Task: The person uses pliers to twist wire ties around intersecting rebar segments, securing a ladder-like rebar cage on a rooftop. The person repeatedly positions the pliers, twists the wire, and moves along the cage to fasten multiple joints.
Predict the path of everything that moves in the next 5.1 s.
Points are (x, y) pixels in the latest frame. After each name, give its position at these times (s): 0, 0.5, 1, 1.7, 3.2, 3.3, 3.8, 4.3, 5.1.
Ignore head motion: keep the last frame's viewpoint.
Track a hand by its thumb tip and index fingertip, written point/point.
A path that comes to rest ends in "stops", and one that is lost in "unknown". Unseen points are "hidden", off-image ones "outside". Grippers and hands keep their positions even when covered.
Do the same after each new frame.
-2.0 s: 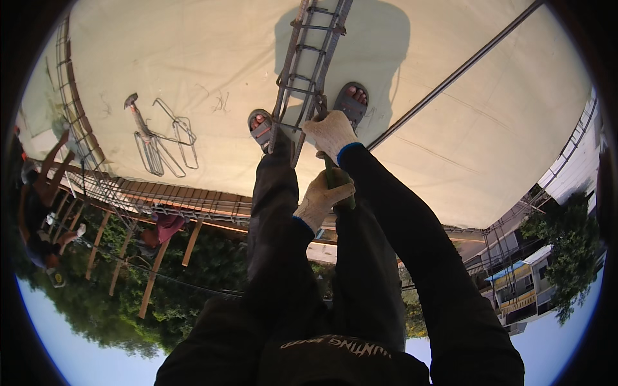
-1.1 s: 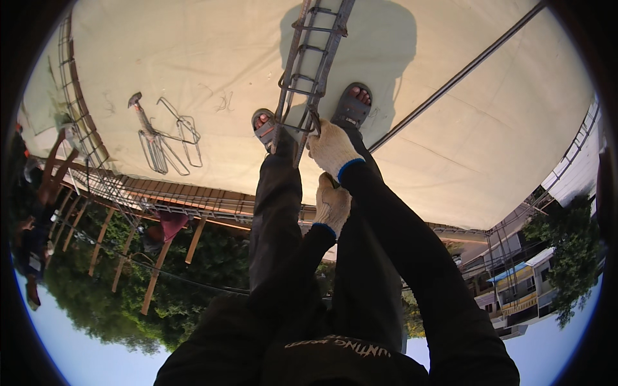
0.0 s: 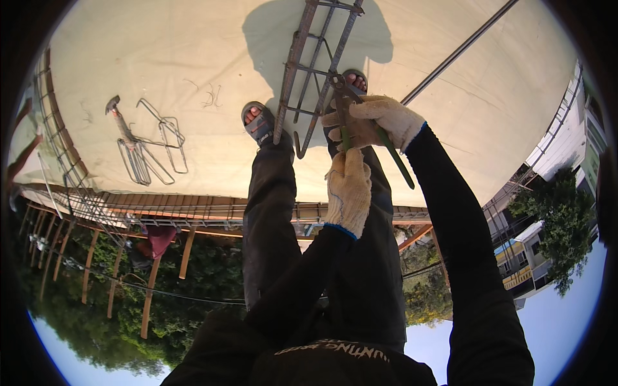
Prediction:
green-handled pliers: (357, 121) (348, 126) (303, 138) (297, 172) (282, 176) (281, 175) (288, 178) (314, 168) (324, 151)
left hand: (349, 149)/(359, 157) (364, 153)/(355, 166) (338, 179)/(311, 173) (316, 205)/(316, 191) (302, 200)/(297, 192) (302, 200)/(297, 192) (311, 203)/(303, 192) (337, 205)/(327, 188) (357, 189)/(342, 172)
right hand: (351, 105)/(332, 107) (333, 107)/(326, 113) (278, 118)/(278, 124) (328, 79)/(339, 70) (338, 62)/(333, 65) (341, 64)/(339, 66) (339, 59)/(337, 60) (320, 65)/(318, 64) (335, 79)/(336, 73)

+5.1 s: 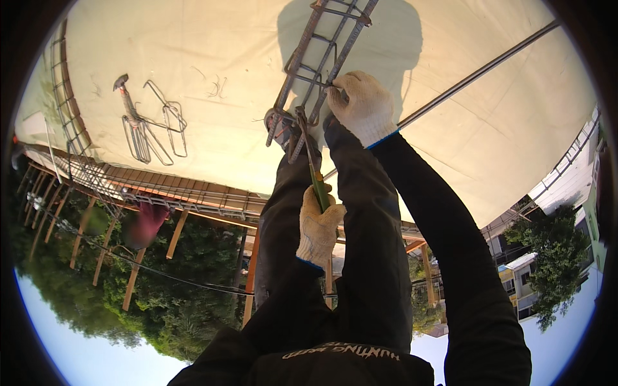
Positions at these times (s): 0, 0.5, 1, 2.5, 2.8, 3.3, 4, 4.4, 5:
green-handled pliers: (313, 162) (304, 174) (291, 176) (297, 170) (288, 172) (268, 186) (271, 175) (239, 229) (170, 241)
left hand: (340, 205)/(328, 186) (323, 214)/(315, 193) (310, 211)/(303, 191) (323, 208)/(315, 193) (314, 209)/(307, 194) (289, 212)/(285, 197) (287, 205)/(285, 190) (252, 261)/(246, 243) (199, 255)/(202, 253)
right hand: (334, 90)/(336, 83) (354, 83)/(344, 83) (340, 84)/(344, 78) (341, 76)/(343, 70) (335, 67)/(346, 59) (335, 72)/(343, 70) (406, 120)/(411, 128) (375, 224)/(377, 221) (318, 266)/(328, 239)

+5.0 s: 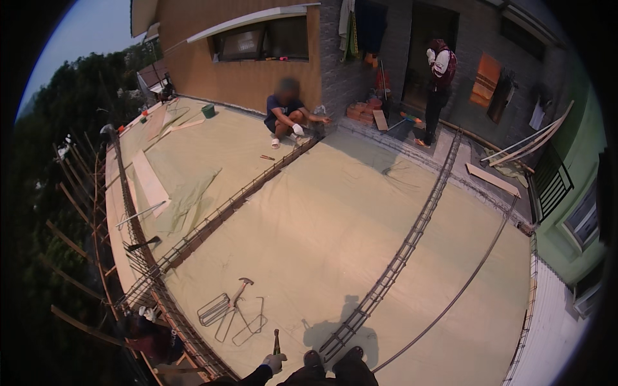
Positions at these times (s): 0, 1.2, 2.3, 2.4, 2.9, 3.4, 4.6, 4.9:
green-handled pliers: (277, 345) (318, 344) (345, 329) (360, 325) (401, 322) (400, 332) (388, 329) (386, 330)
left hand: (287, 359)/(281, 362) (332, 358)/(328, 362) (358, 338)/(348, 341) (373, 336)/(365, 339) (414, 321)/(413, 329) (405, 338)/(409, 337) (388, 338)/(390, 340) (385, 338)/(386, 339)
right hand: (360, 346)/(361, 347) (430, 355)/(429, 357) (441, 318)/(440, 319) (448, 319)/(448, 321) (419, 302)/(427, 303) (400, 338)/(399, 340) (385, 331)/(382, 333) (384, 332)/(380, 333)

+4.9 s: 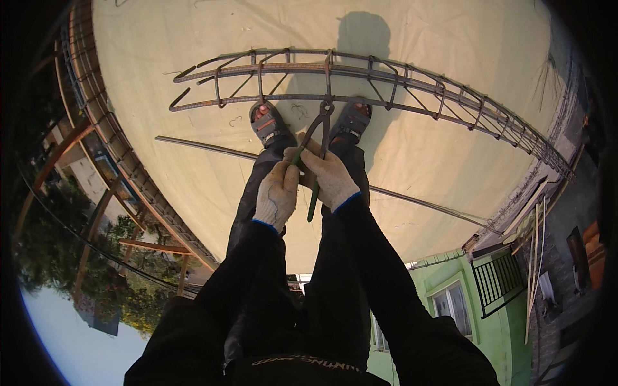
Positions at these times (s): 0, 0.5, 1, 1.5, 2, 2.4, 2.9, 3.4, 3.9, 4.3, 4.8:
green-handled pliers: (313, 150) (306, 145) (311, 157) (320, 153) (323, 152) (318, 152) (317, 153) (316, 152) (325, 156) (324, 156) (323, 137)
left hand: (292, 167)/(294, 164) (299, 193)/(275, 171) (307, 196)/(324, 189) (337, 202)/(315, 188) (344, 184)/(310, 174) (335, 189)/(297, 172) (333, 187)/(295, 171) (328, 185)/(298, 172) (330, 191)/(334, 189) (333, 192)/(339, 185) (337, 153)/(339, 146)
right hand: (304, 151)/(298, 138) (296, 144)/(289, 140) (312, 128)/(302, 138) (310, 133)/(313, 143) (316, 151)/(307, 139) (312, 151)/(306, 130) (311, 145)/(305, 129) (308, 144)/(303, 129) (331, 123)/(312, 132) (305, 131)/(315, 144) (314, 127)/(321, 133)

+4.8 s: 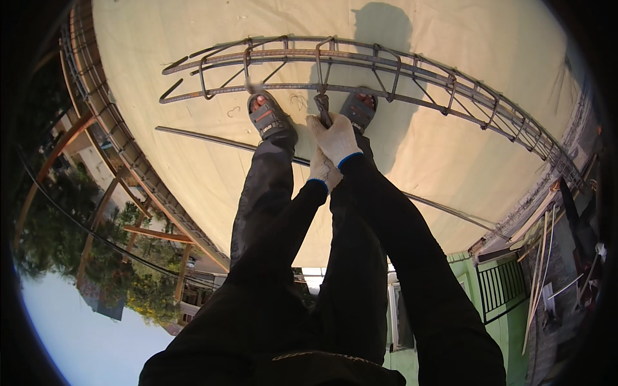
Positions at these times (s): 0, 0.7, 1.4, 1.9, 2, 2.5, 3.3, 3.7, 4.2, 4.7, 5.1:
green-handled pliers: (329, 130) (353, 122) (331, 144) (338, 137) (341, 134) (352, 118) (326, 145) (329, 155) (337, 163) (337, 159) (341, 159)
long ladder-like rebar cage: (408, 77) (408, 77) (408, 77) (408, 77) (408, 77) (408, 77) (408, 77) (408, 77) (408, 77) (412, 88) (411, 90)
left hand: (344, 148)/(347, 141) (375, 134)/(371, 129) (355, 181)/(315, 172) (337, 148)/(345, 142) (333, 146)/(349, 141) (343, 137)/(357, 134) (339, 184)/(320, 176) (349, 198)/(323, 197) (312, 159)/(297, 112) (308, 96)/(326, 59) (305, 91)/(326, 57)
right hand: (319, 120)/(327, 126) (335, 122)/(344, 120) (324, 119)/(301, 135) (320, 119)/(327, 135) (321, 117)/(330, 130) (336, 112)/(343, 111) (306, 126)/(323, 140) (312, 126)/(330, 141) (332, 137)/(316, 142) (345, 146)/(334, 157) (353, 137)/(347, 156)

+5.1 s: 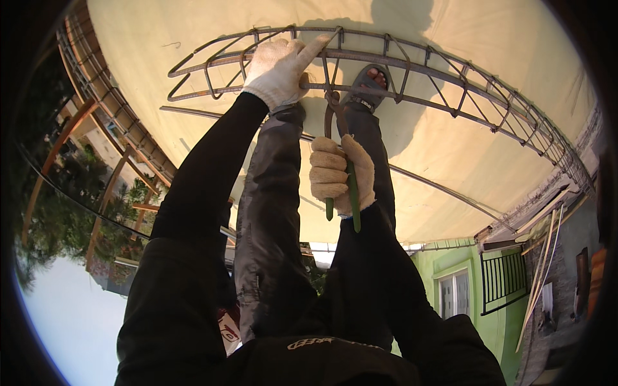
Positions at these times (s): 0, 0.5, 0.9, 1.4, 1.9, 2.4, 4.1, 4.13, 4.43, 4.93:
green-handled pliers: (340, 154) (345, 153) (353, 148) (362, 135) (350, 151) (344, 152) (376, 146) (376, 145) (387, 137) (403, 135)
long ladder-like rebar cage: (417, 75) (414, 73) (416, 71) (417, 72) (418, 71) (418, 70) (467, 93) (467, 92) (458, 88) (459, 87)
left hand: (302, 76)/(324, 40) (303, 76)/(328, 40) (300, 80)/(330, 45) (301, 81)/(324, 45) (303, 84)/(327, 47) (303, 81)/(328, 45) (329, 85)/(321, 83) (327, 88)/(320, 85) (326, 108)/(324, 107) (317, 74)/(316, 73)
right hand: (353, 131)/(346, 152) (332, 127)/(338, 147) (361, 125)/(334, 143) (351, 98)/(346, 110) (331, 136)/(340, 148) (345, 125)/(318, 134) (374, 149)/(378, 140) (374, 148)/(378, 139) (383, 142)/(386, 136) (396, 138)/(399, 134)

